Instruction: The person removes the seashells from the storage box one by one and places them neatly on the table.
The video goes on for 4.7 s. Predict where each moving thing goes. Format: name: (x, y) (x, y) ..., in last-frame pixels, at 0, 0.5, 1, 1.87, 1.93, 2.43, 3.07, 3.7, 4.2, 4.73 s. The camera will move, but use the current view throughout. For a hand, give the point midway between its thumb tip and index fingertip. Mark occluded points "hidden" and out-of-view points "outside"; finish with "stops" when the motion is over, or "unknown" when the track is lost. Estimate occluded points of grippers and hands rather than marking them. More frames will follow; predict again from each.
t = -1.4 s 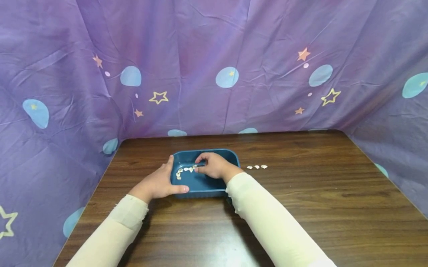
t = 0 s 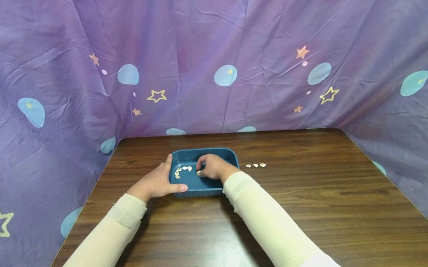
small white seashell: (199, 173) (199, 175) (199, 174) (198, 173) (199, 173) (199, 172) (199, 156) (230, 148) (248, 157) (250, 168)
right hand: (205, 172) (205, 173) (206, 173) (207, 173) (207, 173) (206, 172) (207, 157) (237, 149) (254, 158) (257, 168)

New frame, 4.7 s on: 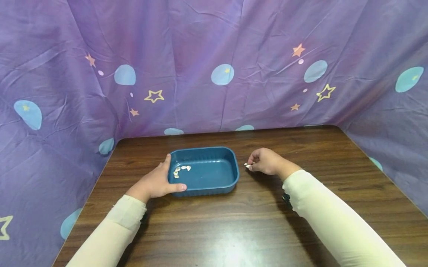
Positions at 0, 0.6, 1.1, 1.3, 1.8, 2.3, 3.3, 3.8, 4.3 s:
right hand: (256, 166) (254, 169) (256, 169) (256, 170) (254, 164) (233, 150) (195, 160) (194, 167) (194, 170)

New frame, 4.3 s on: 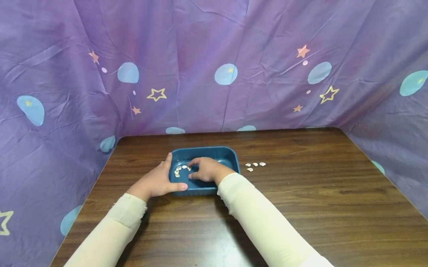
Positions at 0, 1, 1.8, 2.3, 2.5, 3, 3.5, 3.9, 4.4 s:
small white seashell: (189, 168) (194, 174) (194, 174) (195, 173) (194, 173) (190, 161) (224, 150) (248, 161) (258, 169)
right hand: (195, 170) (201, 174) (201, 174) (202, 174) (202, 173) (198, 162) (230, 152) (254, 161) (264, 169)

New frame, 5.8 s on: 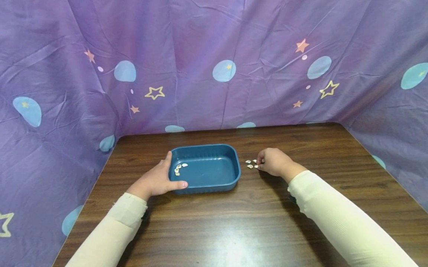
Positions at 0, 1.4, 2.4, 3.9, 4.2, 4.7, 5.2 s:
small white seashell: (185, 165) (185, 165) (185, 165) (187, 173) (187, 172) (186, 170) (191, 156)
right hand: (263, 166) (212, 153) (188, 165) (196, 173) (196, 172) (194, 170) (199, 156)

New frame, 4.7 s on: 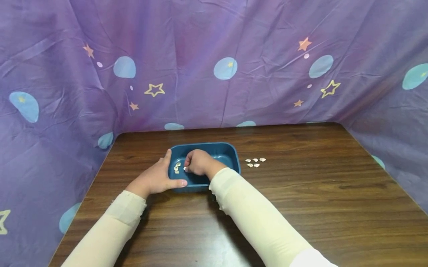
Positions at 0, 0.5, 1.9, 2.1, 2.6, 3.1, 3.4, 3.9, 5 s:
small white seashell: (185, 168) (191, 154) (262, 162) stops
right hand: (193, 168) (199, 155) (267, 162) (269, 165) (269, 164) (264, 152) (245, 145) (209, 152) (184, 171)

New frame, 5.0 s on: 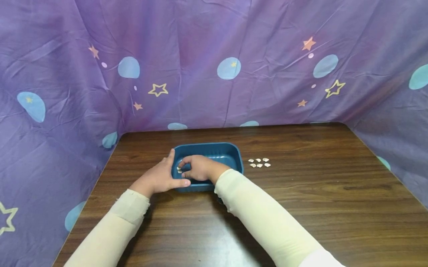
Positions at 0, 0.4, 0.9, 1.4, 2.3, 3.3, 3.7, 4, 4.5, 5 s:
small white seashell: (179, 171) (180, 172) (188, 176) (189, 175) (189, 175) (220, 153) (245, 152) (252, 163) (254, 172) (255, 172)
right hand: (188, 171) (188, 174) (195, 175) (196, 173) (197, 174) (226, 153) (251, 153) (258, 163) (260, 171) (263, 171)

